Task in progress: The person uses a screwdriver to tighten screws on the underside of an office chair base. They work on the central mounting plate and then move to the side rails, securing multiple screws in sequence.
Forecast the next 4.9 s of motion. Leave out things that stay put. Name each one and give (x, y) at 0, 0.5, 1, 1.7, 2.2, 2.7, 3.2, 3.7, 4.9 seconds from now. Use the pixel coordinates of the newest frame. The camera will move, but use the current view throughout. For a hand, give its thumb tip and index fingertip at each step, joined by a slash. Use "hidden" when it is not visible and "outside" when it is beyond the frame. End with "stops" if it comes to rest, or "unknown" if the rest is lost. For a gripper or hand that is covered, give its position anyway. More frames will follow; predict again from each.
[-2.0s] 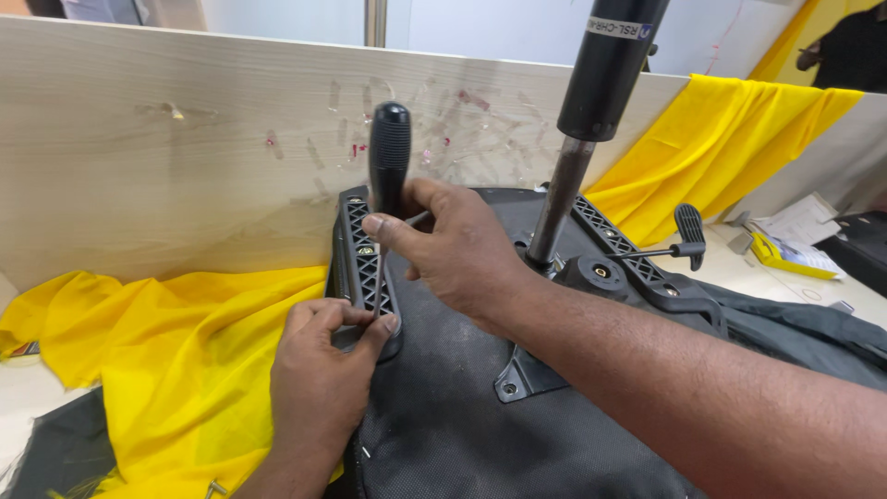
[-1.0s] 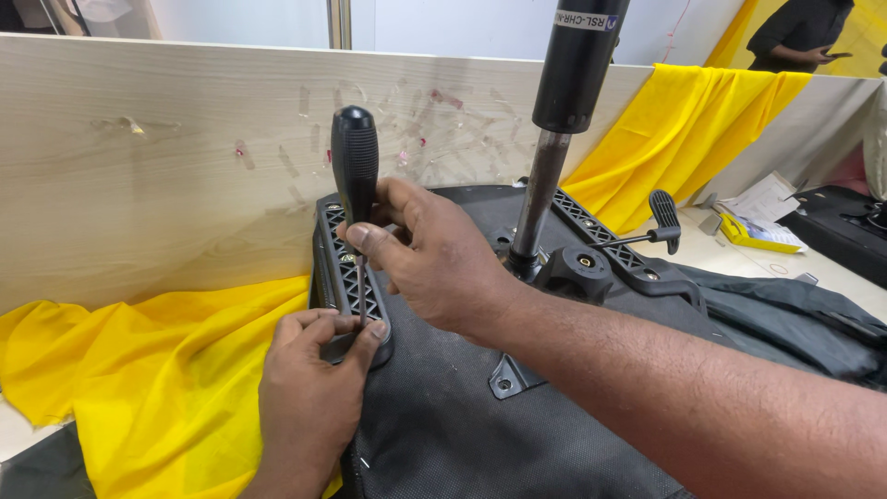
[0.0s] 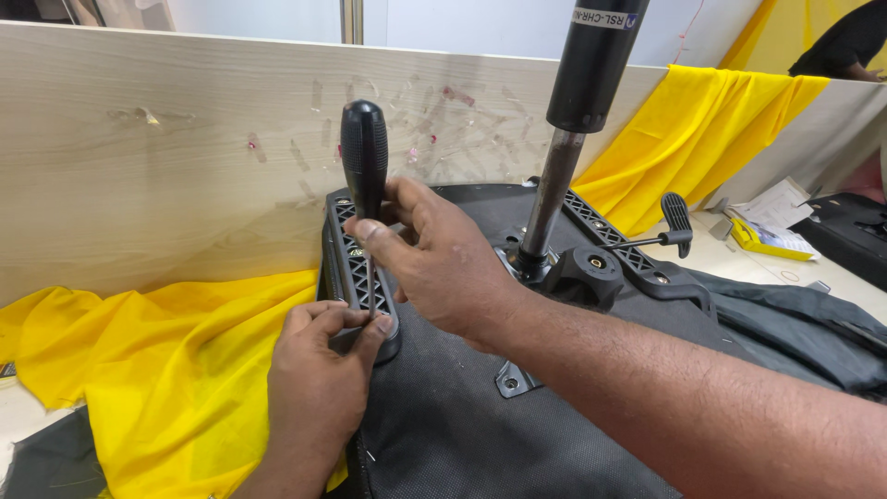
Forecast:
black-handled screwdriver: (367, 189) (381, 188) (383, 185) (389, 185) (384, 193) (389, 190) (381, 183) (360, 181) (372, 186)

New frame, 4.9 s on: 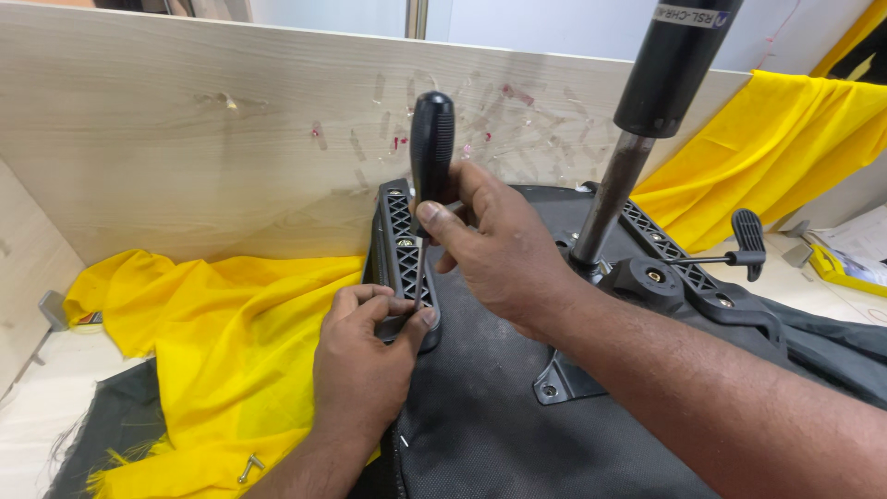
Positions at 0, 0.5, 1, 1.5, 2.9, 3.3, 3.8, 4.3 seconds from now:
right hand: (419, 206)/(413, 197) (414, 207)/(402, 181) (409, 198)/(403, 178) (407, 207)/(416, 191) (417, 202)/(413, 194) (415, 200)/(405, 210) (403, 224)/(414, 209) (405, 226)/(408, 219)

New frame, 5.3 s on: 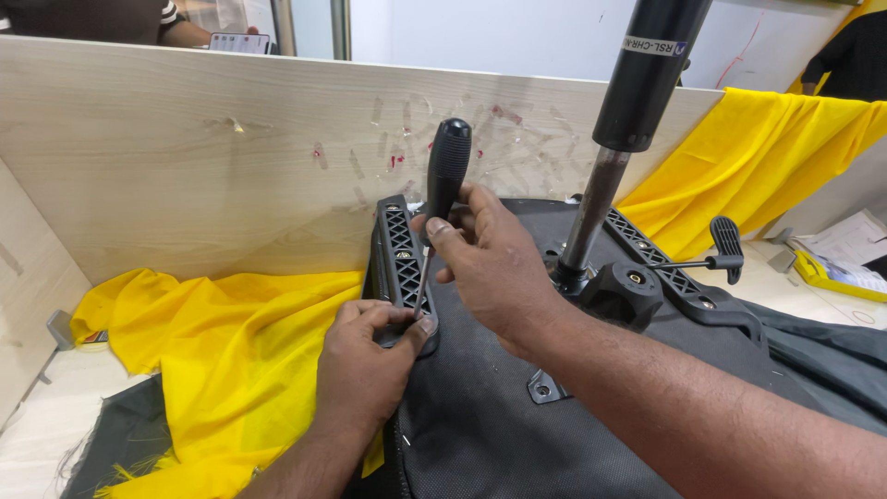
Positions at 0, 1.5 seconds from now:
black-handled screwdriver: (441, 197) (596, 206)
left hand: (429, 326)/(412, 318) (515, 357)/(513, 347)
right hand: (431, 220)/(429, 198) (575, 231)/(581, 203)

